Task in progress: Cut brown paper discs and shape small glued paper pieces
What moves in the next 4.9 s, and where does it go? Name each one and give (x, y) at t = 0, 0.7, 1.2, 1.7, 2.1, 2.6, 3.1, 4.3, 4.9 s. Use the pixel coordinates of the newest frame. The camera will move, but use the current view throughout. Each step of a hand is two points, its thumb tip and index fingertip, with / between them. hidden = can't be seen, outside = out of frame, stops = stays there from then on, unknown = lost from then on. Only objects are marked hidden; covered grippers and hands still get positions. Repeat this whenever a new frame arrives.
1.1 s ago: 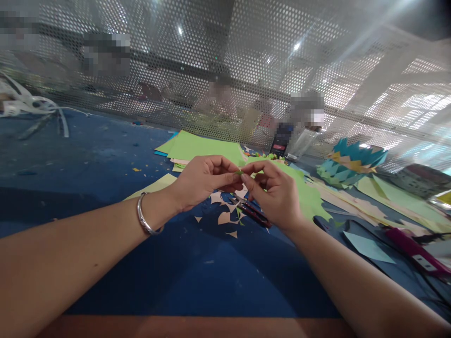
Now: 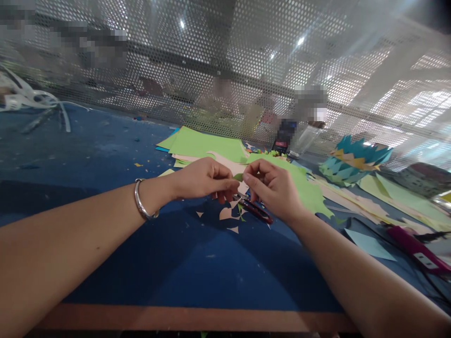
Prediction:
left hand: (245, 188)/(237, 197) (237, 185)/(230, 183) (242, 170)/(237, 172) (241, 173)/(234, 168) (240, 170)/(232, 165) (242, 170)/(235, 165) (244, 175)/(231, 160) (238, 178)/(228, 169) (238, 176)/(227, 169)

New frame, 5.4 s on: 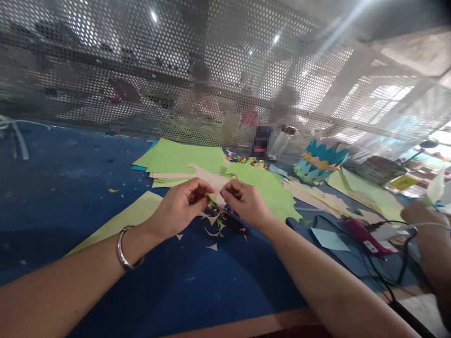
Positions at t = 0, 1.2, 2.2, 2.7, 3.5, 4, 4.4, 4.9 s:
small green and tan paper piece: (212, 201) (206, 195) (215, 199) (214, 202) (215, 201) (220, 206) stops
green sheet with scalloped cutouts: (268, 188) (239, 148) (198, 164) stops
blue hot glue gun: hidden (273, 219) (281, 215) (285, 212) (279, 191) (270, 211) stops
left hand: (214, 200)/(213, 195) (208, 198)/(208, 193) (214, 202)/(214, 198) (211, 205)/(211, 200) (212, 203)/(213, 197) (217, 207)/(217, 203) stops
right hand: (222, 192)/(224, 198) (246, 163)/(239, 163) (286, 224)/(290, 220) (291, 221)/(289, 220) (272, 209)/(270, 212) (261, 225)/(269, 240) stops

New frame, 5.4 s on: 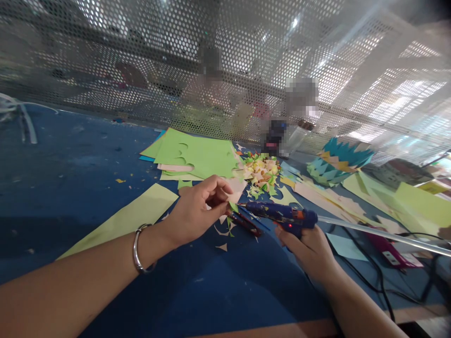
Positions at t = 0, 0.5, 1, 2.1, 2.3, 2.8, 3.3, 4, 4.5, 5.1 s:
blue hot glue gun: (288, 217) (299, 208) (299, 216) (301, 226) stops
left hand: (233, 204)/(231, 196) (236, 201)/(232, 199) (230, 205)/(226, 200) (233, 224)/(238, 213) (238, 214)/(237, 213) (236, 211)/(232, 214) (238, 213)/(235, 216) (244, 209)/(240, 211) (246, 217)/(249, 207) (241, 218)/(245, 204)
right hand: (277, 227)/(285, 245) (283, 220)/(295, 247) (294, 221)/(300, 239) (241, 212)/(241, 216) (242, 212)/(241, 217) (238, 215)/(238, 219) (240, 215)/(241, 219) (245, 219)/(240, 220) stops

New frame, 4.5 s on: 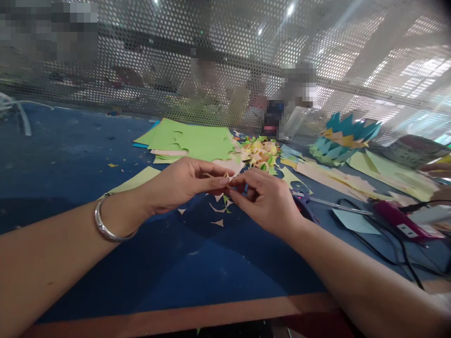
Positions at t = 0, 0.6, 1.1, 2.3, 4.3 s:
left hand: (234, 183)/(240, 177) (230, 185)/(236, 174) (228, 181)/(234, 171) (229, 178)/(229, 178) (225, 182)/(216, 177)

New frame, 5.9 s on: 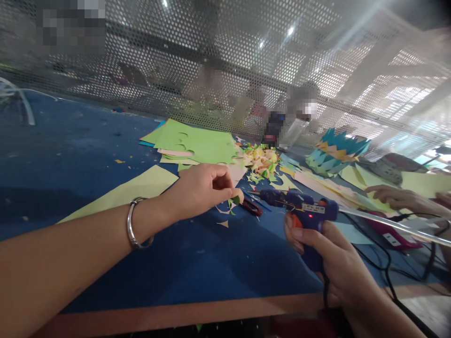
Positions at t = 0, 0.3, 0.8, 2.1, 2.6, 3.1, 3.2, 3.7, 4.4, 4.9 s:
small green and tan paper piece: (238, 196) (241, 202) (241, 206) (240, 208) (238, 193) (240, 193) (244, 196) (241, 192) hidden hidden
brown paper disc: hidden hidden hidden hidden hidden hidden hidden hidden (231, 185) (219, 172)
blue hot glue gun: (302, 208) (300, 213) (296, 216) (309, 216) (314, 204) (308, 207) stops
left hand: (242, 192)/(232, 196) (243, 197)/(235, 202) (240, 199)/(236, 203) (237, 202)/(236, 207) (234, 189)/(235, 189) (238, 189)/(235, 189) (241, 191)/(238, 192) (241, 192)/(237, 195) (227, 179)/(230, 179) (213, 175)/(217, 173)

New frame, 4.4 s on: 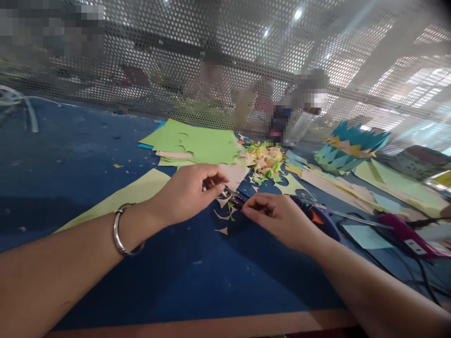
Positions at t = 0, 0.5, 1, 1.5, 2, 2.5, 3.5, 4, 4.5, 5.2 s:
small green and tan paper piece: hidden hidden (240, 210) (240, 231) (238, 235) stops
brown paper disc: (230, 190) (216, 176) (217, 175) (217, 174) (216, 175) (216, 174) (216, 179) stops
pale yellow paper offcut: (291, 185) (291, 185) (291, 185) (291, 185) (291, 185) (289, 184) (291, 184) (290, 171) (277, 140) hidden
left hand: (225, 184)/(228, 183) (210, 179)/(215, 178) (241, 203)/(240, 199) (216, 169)/(218, 173) (214, 182)/(222, 179) (214, 180)/(220, 180) (216, 186)/(221, 188) (217, 187)/(221, 188) (204, 171)/(205, 174) (213, 185)/(211, 175)
right hand: (245, 211)/(246, 219) (255, 204)/(255, 213) (238, 219)/(237, 212) (241, 232)/(241, 226) (303, 191)/(308, 194) (302, 189)/(304, 189) (298, 175)/(303, 177) (293, 163)/(301, 164) (277, 137)/(280, 137) (254, 163)/(253, 159)

